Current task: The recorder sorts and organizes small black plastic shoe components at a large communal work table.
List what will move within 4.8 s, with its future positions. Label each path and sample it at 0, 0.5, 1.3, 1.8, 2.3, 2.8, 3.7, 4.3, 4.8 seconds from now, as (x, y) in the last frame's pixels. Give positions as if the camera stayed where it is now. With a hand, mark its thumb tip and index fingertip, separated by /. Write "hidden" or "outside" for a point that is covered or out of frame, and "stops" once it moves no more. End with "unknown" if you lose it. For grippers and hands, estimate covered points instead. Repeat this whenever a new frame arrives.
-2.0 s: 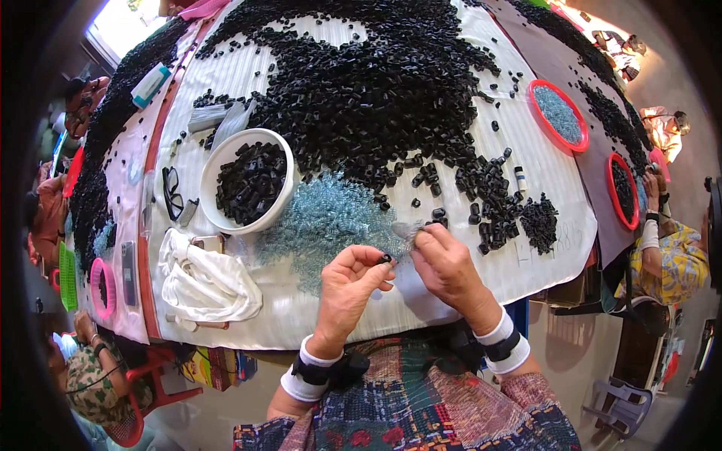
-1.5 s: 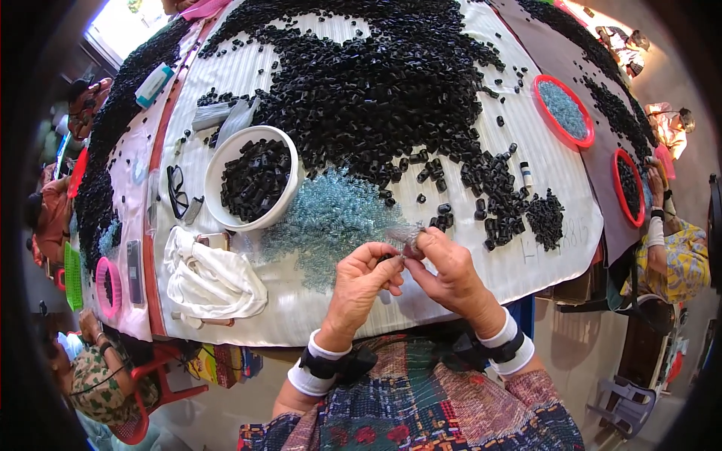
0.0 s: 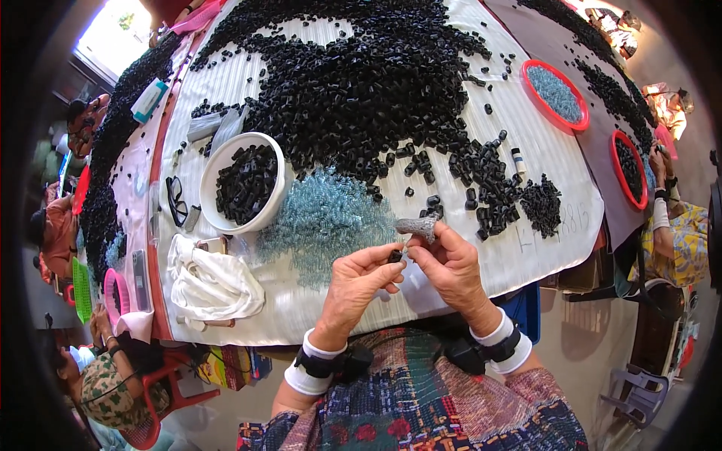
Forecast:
bundle of thin grey metal pins: (415, 227) (407, 238) (403, 239) (401, 230) (395, 242) (397, 239) (417, 184) (404, 183) (407, 229)
small black plastic piece: (395, 256) (397, 260) (393, 257) (390, 254) (388, 257) (388, 256) (379, 255) (374, 251) (388, 255)
left hand: (398, 265)/(400, 246) (395, 269)/(395, 254) (393, 265)/(393, 253) (389, 263)/(388, 250) (387, 265)/(385, 250) (386, 264)/(386, 250) (379, 264)/(378, 252) (374, 260)/(374, 249) (387, 264)/(386, 251)
right hand: (412, 251)/(412, 232) (410, 258)/(410, 246) (405, 256)/(403, 244) (401, 251)/(393, 232) (402, 259)/(398, 248) (402, 258)/(396, 244) (430, 200)/(417, 186) (417, 193)/(409, 185) (405, 251)/(397, 230)

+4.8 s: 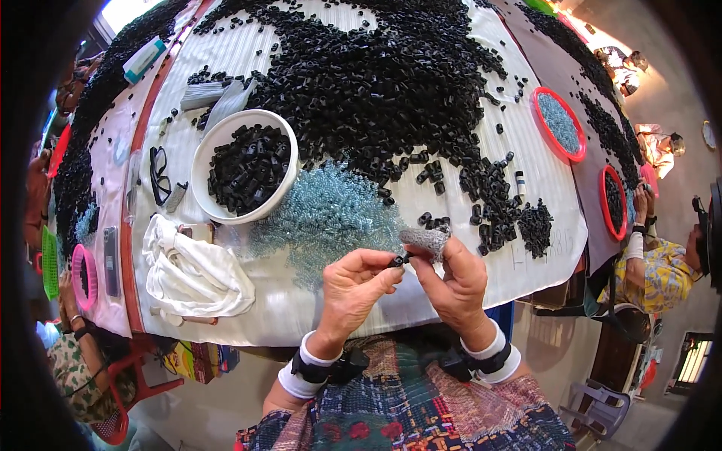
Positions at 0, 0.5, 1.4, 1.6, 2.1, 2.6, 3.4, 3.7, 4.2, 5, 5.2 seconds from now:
bundle of thin grey metal pins: (424, 239) (427, 250) (416, 255) (414, 254) (407, 250) (406, 254) (414, 254) (415, 258) (422, 251) (458, 233) (447, 223)
small black plastic piece: (397, 262) (403, 268) (403, 267) (401, 266) (401, 265) (403, 276) (406, 275) (407, 276) (408, 275) (377, 254) (295, 204)
left hand: (396, 271)/(394, 257) (407, 280)/(403, 264) (403, 276)/(402, 268) (400, 273)/(400, 267) (395, 267)/(399, 266) (397, 271)/(402, 274) (393, 264)/(401, 269) (393, 268)/(403, 275) (400, 277)/(406, 279) (370, 260)/(378, 257) (282, 210)/(298, 207)
right hand: (417, 260)/(416, 239) (420, 264)/(421, 246) (419, 270)/(422, 265) (416, 272)/(420, 267) (394, 290)/(409, 263) (396, 285)/(411, 274) (401, 283)/(420, 273) (402, 284)/(420, 276) (401, 293)/(421, 265) (451, 258)/(458, 237) (448, 242)/(453, 225)

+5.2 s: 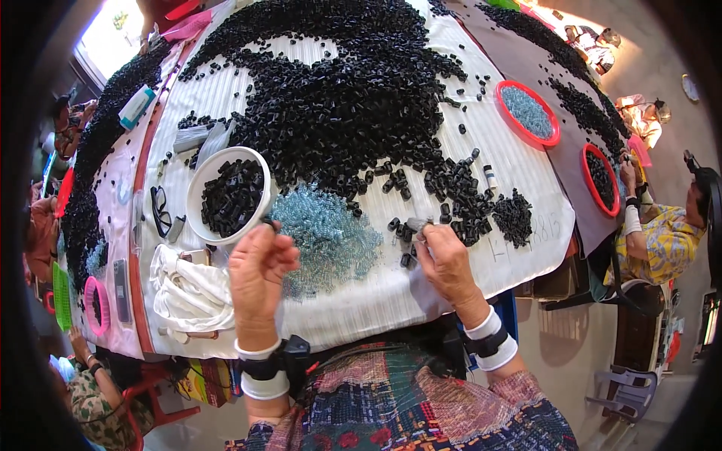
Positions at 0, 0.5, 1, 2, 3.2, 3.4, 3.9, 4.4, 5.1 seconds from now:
bundle of thin grey metal pins: (417, 225) (400, 209) (414, 212) (382, 207) (367, 185) (357, 178) (391, 207) (410, 221) (375, 257)
left hand: (259, 230)/(273, 226) (204, 208)/(215, 196) (325, 262)/(334, 255) (348, 264)/(357, 261) (348, 284)/(351, 275) (350, 285)/(350, 277) (351, 288)/(352, 279) (350, 287)/(351, 278) (363, 286)/(362, 275)
right hand: (422, 244)/(422, 227) (403, 231)/(403, 214) (425, 229)/(421, 214) (395, 232)/(387, 207) (380, 202)/(373, 188) (368, 196)/(362, 180) (403, 225)/(390, 210) (421, 238)/(417, 228) (386, 275)/(382, 258)

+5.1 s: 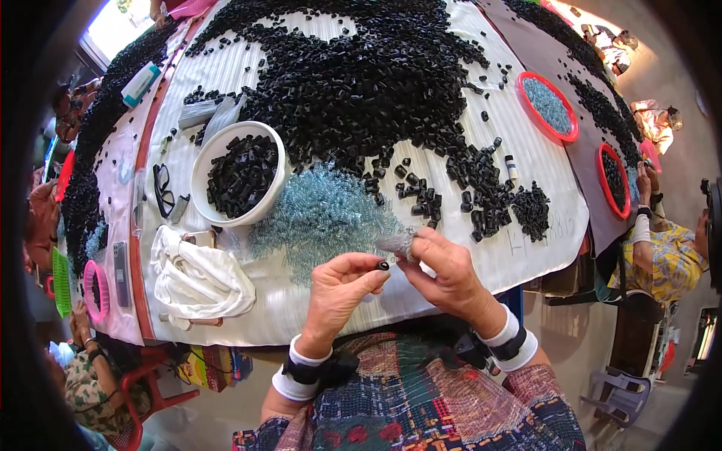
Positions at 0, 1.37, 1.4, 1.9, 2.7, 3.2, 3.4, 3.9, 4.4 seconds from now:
bundle of thin grey metal pins: (396, 244) (442, 198) (439, 193) (402, 186) (412, 226) (418, 241) (418, 246) (411, 258) (406, 253)
small black plastic piece: (382, 266) (390, 272) (390, 273) (391, 275) (390, 264) (400, 269) stops
left hand: (381, 273)/(380, 262) (390, 278)/(389, 269) (390, 278)/(389, 269) (390, 283)/(391, 273) (392, 274)/(390, 262) (403, 277)/(400, 266) (405, 278)/(402, 268) (401, 278)/(397, 270) (394, 274)/(394, 270)
right hand: (407, 263)/(404, 245) (444, 219)/(441, 206) (444, 215)/(441, 202) (416, 197)/(409, 188) (406, 257)/(404, 227) (409, 266)/(410, 242) (409, 269)/(411, 248) (412, 270)/(415, 262) (407, 279)/(414, 264)

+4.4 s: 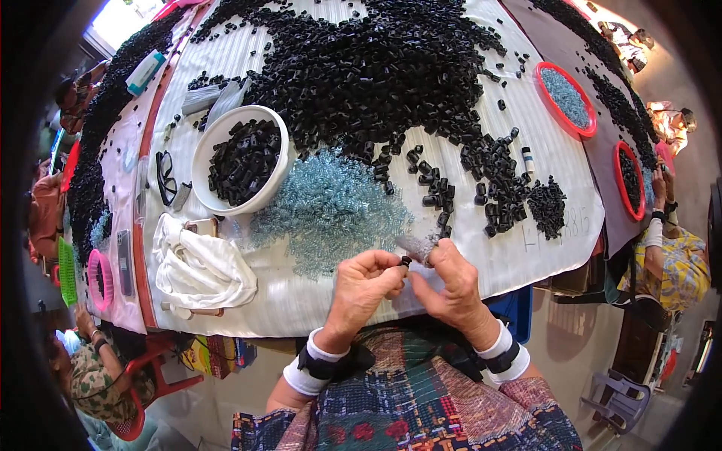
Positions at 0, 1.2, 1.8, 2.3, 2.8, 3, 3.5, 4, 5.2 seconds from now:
bundle of thin grey metal pins: (415, 247) (409, 257) (443, 204) (420, 184) (380, 249) (407, 231) (400, 173) (425, 187) (443, 182)
small black plastic piece: (405, 262) (407, 275) (365, 235) hidden hidden hidden hidden hidden hidden
left hand: (401, 269)/(401, 265) (399, 268)/(402, 270) (361, 243)/(372, 245) (221, 167)/(236, 159) (381, 260)/(381, 253) (387, 262)/(387, 251) (379, 266)/(382, 255) (382, 261)/(384, 250) (397, 268)/(398, 256)
right hand: (415, 275)/(422, 260) (401, 282)/(416, 272) (439, 237)/(444, 214) (434, 204)/(427, 194) (397, 279)/(388, 263) (414, 257)/(410, 237) (416, 192)/(407, 175) (430, 219)/(425, 200) (448, 206)/(440, 187)

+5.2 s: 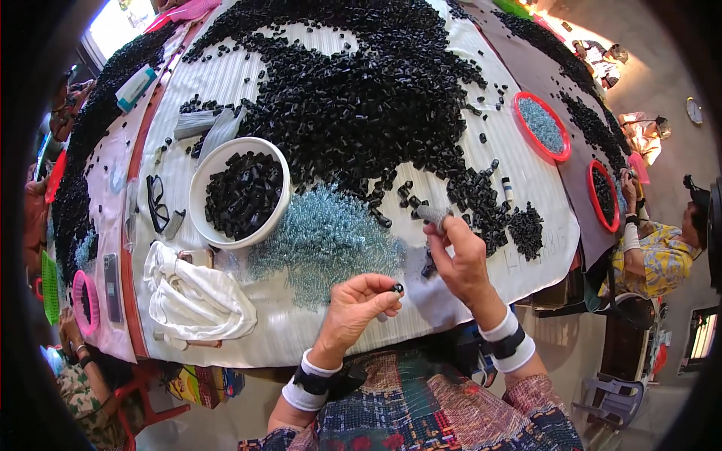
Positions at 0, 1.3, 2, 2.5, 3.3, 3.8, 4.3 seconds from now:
bundle of thin grey metal pins: (432, 214) (395, 199) (389, 199) (417, 261) (408, 275) (410, 269) (398, 276)
right hand: (437, 236)/(430, 219) (409, 216)/(401, 204) (401, 215)/(396, 204) (415, 280)/(422, 273) (417, 295)/(415, 287) (407, 300)/(413, 281) (393, 306)/(406, 290)

